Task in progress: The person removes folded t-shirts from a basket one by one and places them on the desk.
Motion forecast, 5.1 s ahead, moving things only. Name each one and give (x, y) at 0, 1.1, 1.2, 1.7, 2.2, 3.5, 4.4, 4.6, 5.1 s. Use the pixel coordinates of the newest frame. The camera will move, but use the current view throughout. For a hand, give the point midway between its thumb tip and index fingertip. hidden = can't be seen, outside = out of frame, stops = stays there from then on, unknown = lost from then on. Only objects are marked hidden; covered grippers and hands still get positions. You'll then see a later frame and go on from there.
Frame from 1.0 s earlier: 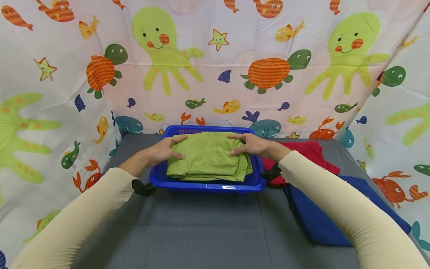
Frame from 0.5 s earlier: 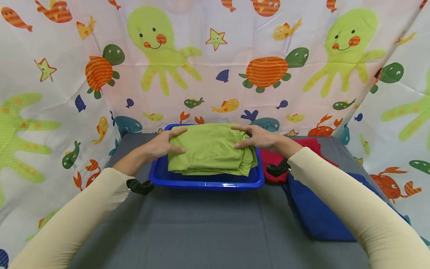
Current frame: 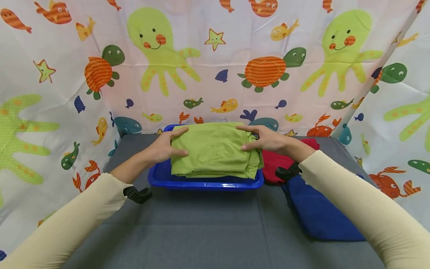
folded lime green t-shirt: (215, 151) (243, 164) (246, 167) (261, 175) (285, 188) (276, 225) (271, 225) stops
left hand: (191, 138) (212, 154) (214, 156) (227, 163) (247, 177) (240, 216) (237, 220) stops
right hand: (241, 137) (270, 150) (272, 152) (290, 159) (314, 173) (301, 209) (296, 213) stops

